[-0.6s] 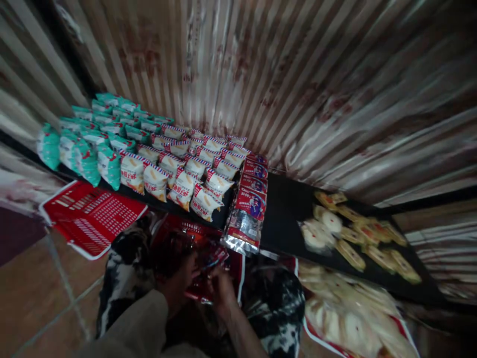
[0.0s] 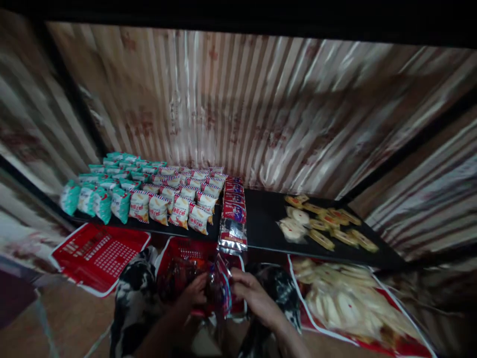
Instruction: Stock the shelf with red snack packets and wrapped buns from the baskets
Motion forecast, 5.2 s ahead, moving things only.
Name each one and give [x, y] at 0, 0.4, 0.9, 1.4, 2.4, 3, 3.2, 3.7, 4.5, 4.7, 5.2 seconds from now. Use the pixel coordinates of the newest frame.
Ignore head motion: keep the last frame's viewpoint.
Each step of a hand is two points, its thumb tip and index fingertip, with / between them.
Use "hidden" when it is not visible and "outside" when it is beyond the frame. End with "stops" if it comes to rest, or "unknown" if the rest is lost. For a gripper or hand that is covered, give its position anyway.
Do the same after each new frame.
red and silver snack packet: [221, 283] [228, 296] [242, 255] [258, 242] [243, 181] [236, 184] stops
right hand: [229, 288]/[227, 296] [244, 283]/[243, 284] [258, 270]/[246, 259] [269, 244]/[261, 240] [247, 185]/[247, 183] [241, 189]/[240, 184] [241, 188]/[240, 185] [238, 187]/[237, 185] [234, 187]/[234, 183] [234, 186]/[233, 182] [245, 187]/[243, 185]

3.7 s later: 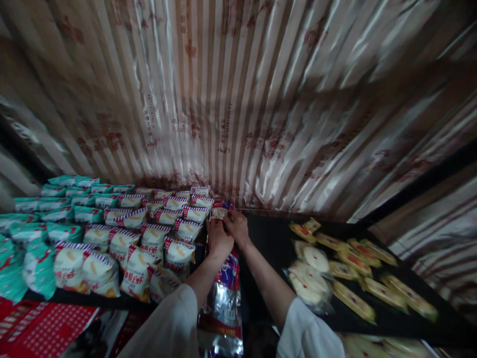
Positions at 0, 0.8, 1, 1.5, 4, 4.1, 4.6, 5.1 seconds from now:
left hand: [225, 233]/[224, 222] [225, 238]/[221, 223] [224, 237]/[221, 221] [237, 255]/[233, 233] outside outside outside outside
right hand: [226, 217]/[225, 214] [221, 216]/[221, 209] [221, 214]/[220, 208] [234, 222]/[231, 218] unknown

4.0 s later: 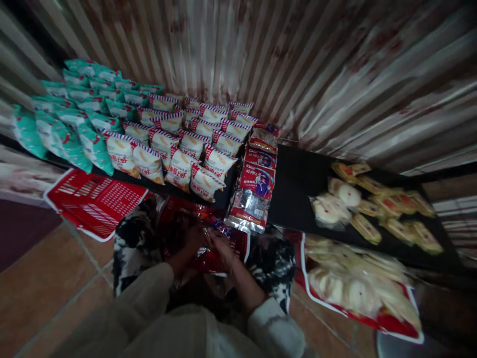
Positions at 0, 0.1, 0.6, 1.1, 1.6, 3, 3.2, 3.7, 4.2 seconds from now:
red and silver snack packet: hidden hidden [208, 255] [219, 240] [260, 255] [285, 159] [273, 150] [266, 145] [265, 143]
left hand: [202, 231]/[206, 232] [201, 231]/[205, 231] [184, 245]/[186, 232] [215, 260]/[215, 249] [262, 277]/[259, 265] [267, 177]/[270, 163] [264, 168]/[265, 155] [260, 165]/[258, 154] [260, 165]/[260, 154]

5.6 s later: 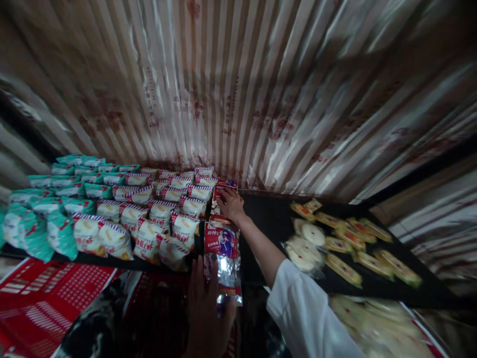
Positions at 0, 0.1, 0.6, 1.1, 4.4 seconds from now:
left hand: [225, 293]/[215, 262] [223, 291]/[214, 261] [223, 285]/[223, 259] [219, 281]/[226, 256] outside/[168, 343]
right hand: [218, 199]/[218, 192] [218, 199]/[218, 192] [218, 199]/[218, 192] [218, 199]/[218, 192] outside

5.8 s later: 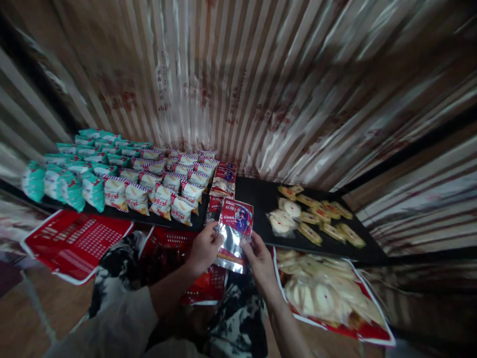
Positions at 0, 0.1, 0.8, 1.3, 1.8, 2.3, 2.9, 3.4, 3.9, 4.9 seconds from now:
red and silver snack packet: [233, 235] [232, 222] [223, 199] [222, 198] [222, 197] [223, 196] [224, 197] [224, 196] [224, 196] [221, 199]
left hand: [223, 237]/[222, 226] [221, 229]/[216, 211] [216, 217]/[220, 206] [216, 218]/[220, 207] [215, 220]/[219, 208] [222, 210]/[221, 195] [233, 207]/[225, 192] stops
right hand: [242, 240]/[243, 230] [240, 226]/[242, 218] [234, 201]/[235, 196] [232, 203]/[233, 197] [226, 198]/[227, 190] [231, 189]/[232, 186] [238, 198]/[235, 194] stops

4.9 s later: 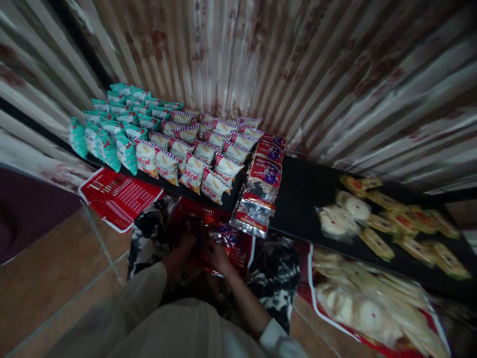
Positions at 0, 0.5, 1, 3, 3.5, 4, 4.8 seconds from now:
red and silver snack packet: hidden hidden hidden [212, 267] [253, 266] [298, 251] [267, 265]

